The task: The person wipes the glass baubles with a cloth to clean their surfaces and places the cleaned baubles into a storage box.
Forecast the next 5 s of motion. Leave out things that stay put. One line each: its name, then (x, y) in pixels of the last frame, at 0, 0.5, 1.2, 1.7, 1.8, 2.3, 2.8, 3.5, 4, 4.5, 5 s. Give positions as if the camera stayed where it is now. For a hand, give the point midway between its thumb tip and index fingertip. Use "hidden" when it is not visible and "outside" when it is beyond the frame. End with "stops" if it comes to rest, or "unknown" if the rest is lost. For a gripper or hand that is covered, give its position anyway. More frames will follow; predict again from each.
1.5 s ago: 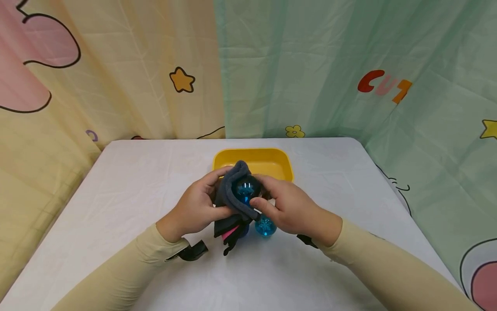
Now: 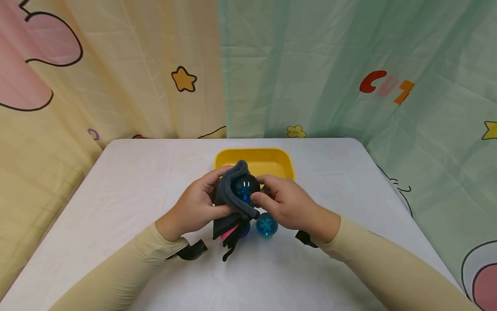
dark gray cleaning cloth: (230, 202) (230, 200) (228, 199) (226, 201) (225, 200) (213, 193) (189, 191) (183, 194) (184, 194) (188, 195) (192, 196)
teal glass ball: (245, 188) (246, 187) (245, 186) (241, 187) (241, 186) (243, 172) (241, 159) (232, 166) (234, 170) (234, 169) (235, 164)
left hand: (236, 188) (234, 186) (233, 186) (232, 186) (230, 186) (210, 182) (186, 182) (179, 185) (179, 186) (184, 186) (188, 187)
right hand: (247, 192) (248, 190) (245, 190) (242, 190) (241, 188) (247, 174) (242, 163) (231, 166) (232, 170) (233, 169) (238, 170)

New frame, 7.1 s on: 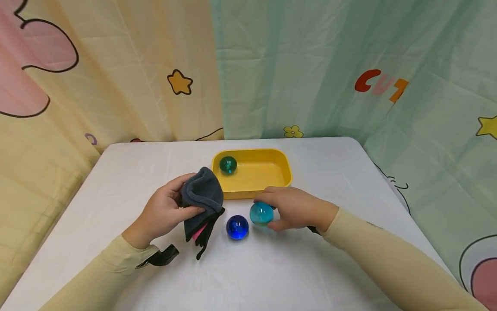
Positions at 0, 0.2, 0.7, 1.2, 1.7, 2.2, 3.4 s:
dark gray cleaning cloth: (203, 201) (207, 202) (218, 207) (220, 207) stops
light blue glass ball: (261, 213) (255, 206) (236, 196) stops
left hand: (201, 192) (204, 193) (220, 196) (225, 195) (229, 196) stops
right hand: (259, 217) (254, 210) (235, 199) (235, 195) (237, 197) (238, 193) (240, 192)

